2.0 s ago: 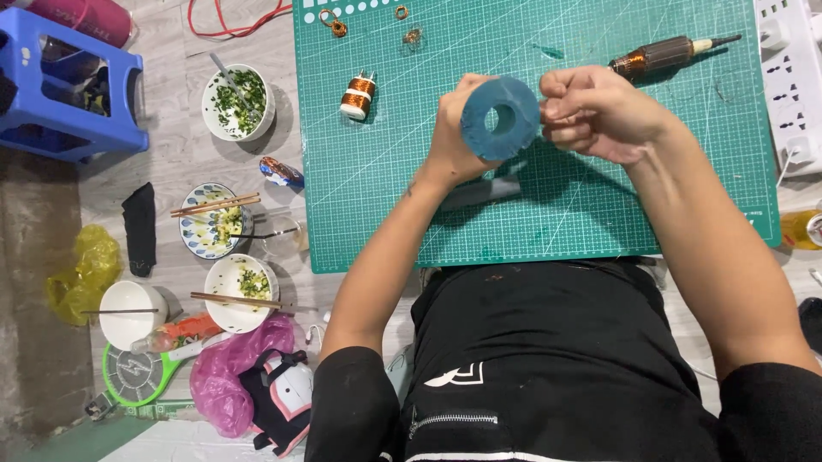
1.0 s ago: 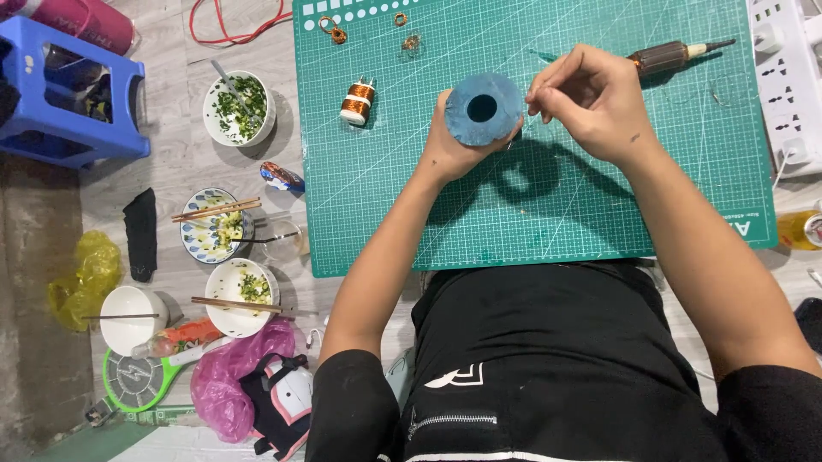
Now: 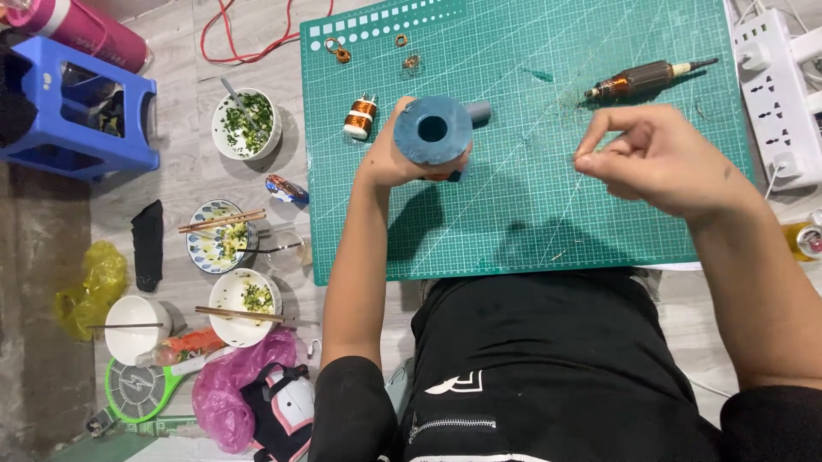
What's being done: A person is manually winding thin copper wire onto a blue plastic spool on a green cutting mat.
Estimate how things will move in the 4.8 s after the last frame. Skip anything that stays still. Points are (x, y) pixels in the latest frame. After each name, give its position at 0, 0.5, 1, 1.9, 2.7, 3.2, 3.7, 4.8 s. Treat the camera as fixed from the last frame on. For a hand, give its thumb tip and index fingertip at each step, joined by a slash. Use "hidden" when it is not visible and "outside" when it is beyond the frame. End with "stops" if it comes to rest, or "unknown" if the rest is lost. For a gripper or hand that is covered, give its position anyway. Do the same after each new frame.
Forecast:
blue plastic spool of copper wire: (435, 139) (396, 148) (457, 160) (473, 135) (470, 92) (466, 139) (476, 123) (473, 148)
left hand: (452, 174)/(444, 124) (414, 167)/(418, 132) (475, 199)/(468, 128) (507, 143)/(490, 71) (454, 86)/(445, 48) (437, 131)/(437, 81) (485, 126)/(473, 77) (502, 159)/(498, 120)
right hand: (584, 166)/(584, 169) (611, 134)/(617, 131) (524, 196)/(519, 134) (535, 98)/(547, 87) (495, 175)/(482, 176) (491, 158)/(480, 161) (520, 171)/(504, 168) (534, 130)/(530, 122)

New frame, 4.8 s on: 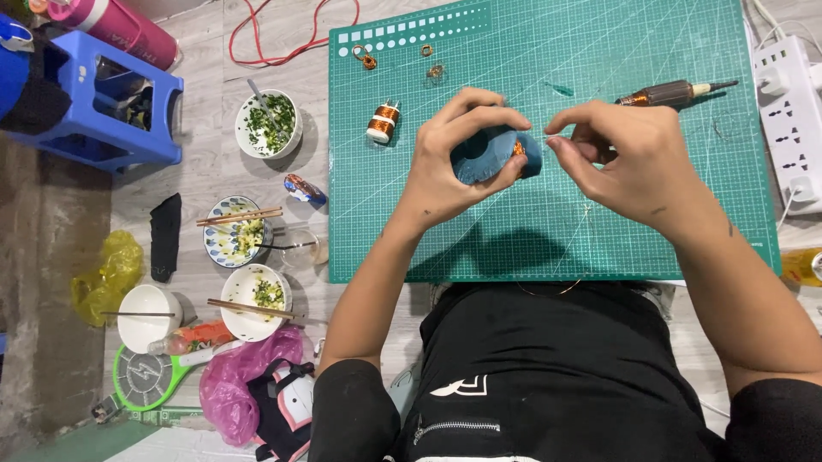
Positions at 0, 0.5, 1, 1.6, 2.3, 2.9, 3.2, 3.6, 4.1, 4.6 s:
blue plastic spool of copper wire: (498, 154) (506, 155) (503, 158) (504, 160) (474, 167) (480, 190) (479, 192) (507, 201) (511, 212) (508, 209)
left hand: (525, 166)/(524, 129) (535, 165)/(536, 130) (533, 170)/(536, 134) (532, 178)/(534, 140) (499, 181)/(499, 148) (503, 208)/(508, 175) (505, 200)/(514, 171) (480, 170)/(534, 143) (500, 187)/(516, 172) (487, 175)/(505, 157)
right hand: (557, 139)/(554, 132) (553, 140)/(555, 134) (554, 152)/(554, 148) (561, 127)/(575, 129) (636, 64)/(642, 60) (529, 197)/(521, 187) (538, 165)/(530, 174) (538, 144)/(515, 152) (540, 162)/(527, 164) (547, 177)/(529, 178)

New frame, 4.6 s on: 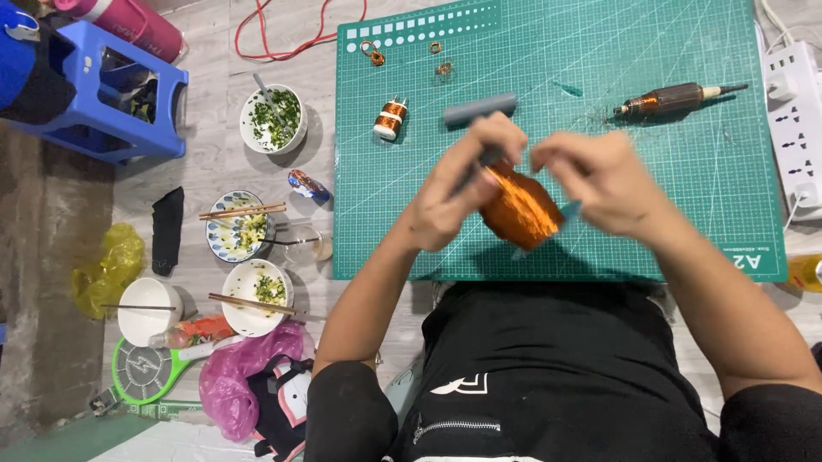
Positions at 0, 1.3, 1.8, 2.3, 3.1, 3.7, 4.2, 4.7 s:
blue plastic spool of copper wire: (516, 207) (520, 174) (507, 174) (489, 116) (479, 114) (481, 121) (483, 117) (486, 117)
left hand: (496, 171)/(514, 154) (527, 189)/(539, 145) (527, 204)/(508, 157) (523, 143)/(518, 99) (498, 117)/(496, 92) (495, 128)/(501, 102) (496, 125)/(496, 96) (503, 125)/(503, 99)
right hand: (553, 176)/(535, 176) (551, 182)/(555, 192) (545, 173)/(547, 181) (583, 122)/(542, 103) (553, 121)/(546, 113) (564, 103)/(575, 102) (593, 77)/(607, 71) (604, 68)/(610, 61)

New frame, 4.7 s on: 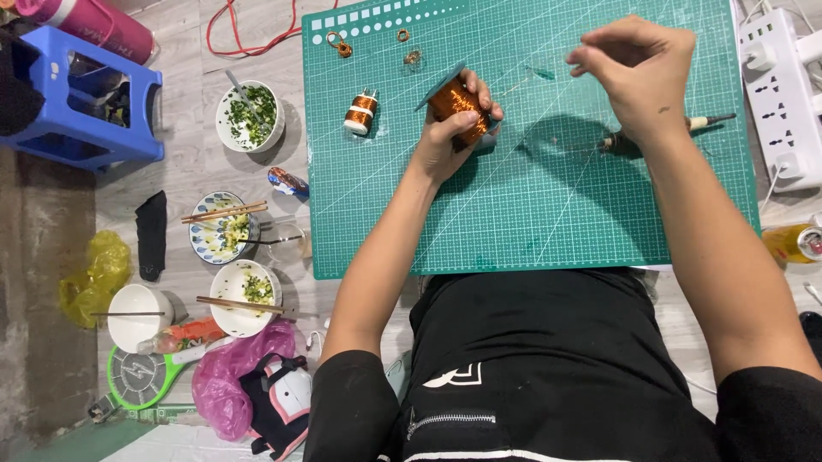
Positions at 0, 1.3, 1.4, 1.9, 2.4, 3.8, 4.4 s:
blue plastic spool of copper wire: (459, 109) (468, 115) (467, 115) (432, 110) (333, 173) (242, 200) (218, 204)
left hand: (476, 117)/(475, 90) (492, 133)/(492, 102) (490, 132)/(491, 101) (454, 128)/(455, 100) (354, 206)/(358, 176) (269, 227)/(266, 203) (244, 228)/(237, 202)
right hand: (576, 52)/(582, 44) (620, 41)/(597, 30) (596, 51)/(580, 11) (590, 60)/(600, 67) (596, 135)/(598, 134) (664, 119)/(662, 112) (684, 139)/(685, 133)

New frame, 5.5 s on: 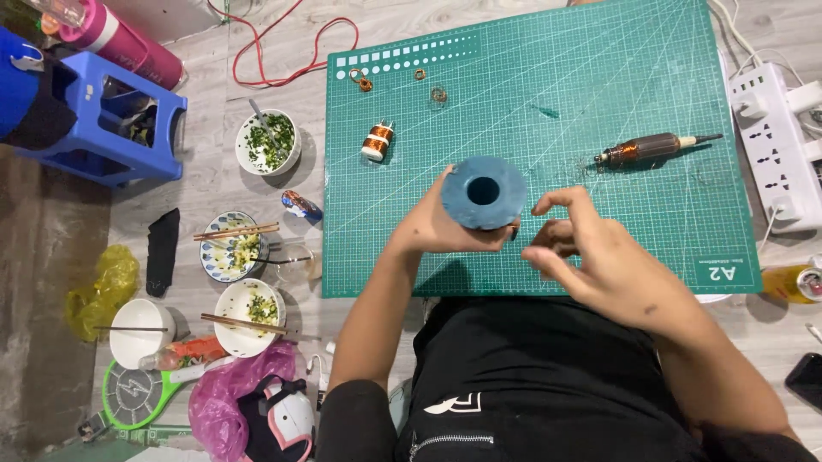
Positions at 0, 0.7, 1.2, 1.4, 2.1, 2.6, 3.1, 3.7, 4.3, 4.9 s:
blue plastic spool of copper wire: (484, 198) (507, 191) (523, 220) (521, 210) (510, 220) (493, 203) (510, 230) (501, 265) (471, 268) (462, 223)
left hand: (501, 240)/(505, 196) (539, 204)/(522, 165) (528, 221)/(538, 159) (488, 190)/(520, 148) (503, 224)/(495, 181) (485, 201)/(469, 165) (513, 227)/(508, 190) (496, 251)/(503, 211) (443, 246)/(475, 212) (439, 223)/(453, 190)
right hand: (534, 259)/(542, 211) (578, 188)/(583, 184) (589, 187)/(592, 176) (551, 220)/(528, 215) (563, 238)/(540, 244) (531, 250)/(515, 258) (568, 228)/(551, 214) (548, 238)/(528, 241) (522, 246)/(505, 257) (500, 282)/(497, 295)

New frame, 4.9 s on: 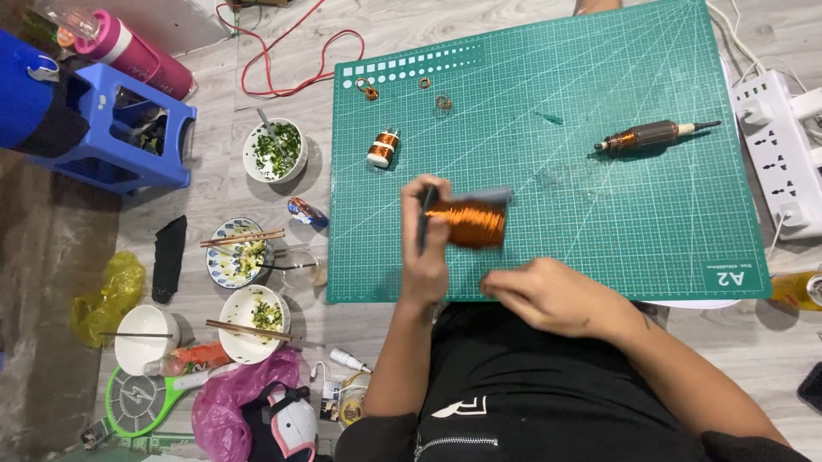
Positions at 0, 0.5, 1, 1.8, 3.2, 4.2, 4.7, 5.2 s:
blue plastic spool of copper wire: (465, 222) (452, 223) (486, 226) (499, 228) (479, 236) stops
left hand: (443, 222)/(456, 191) (417, 205)/(448, 184) (506, 222)/(493, 185) (524, 244)/(498, 212) (510, 236)/(497, 225) (496, 244)/(492, 224) (514, 255)/(503, 241) (508, 255)/(500, 238)
right hand: (503, 283)/(501, 296) (504, 271)/(504, 289) (520, 231)/(521, 256) (537, 223)/(515, 211) (527, 224)/(523, 224) (527, 224)/(533, 231) (540, 233)/(528, 240) (534, 234)/(528, 237)

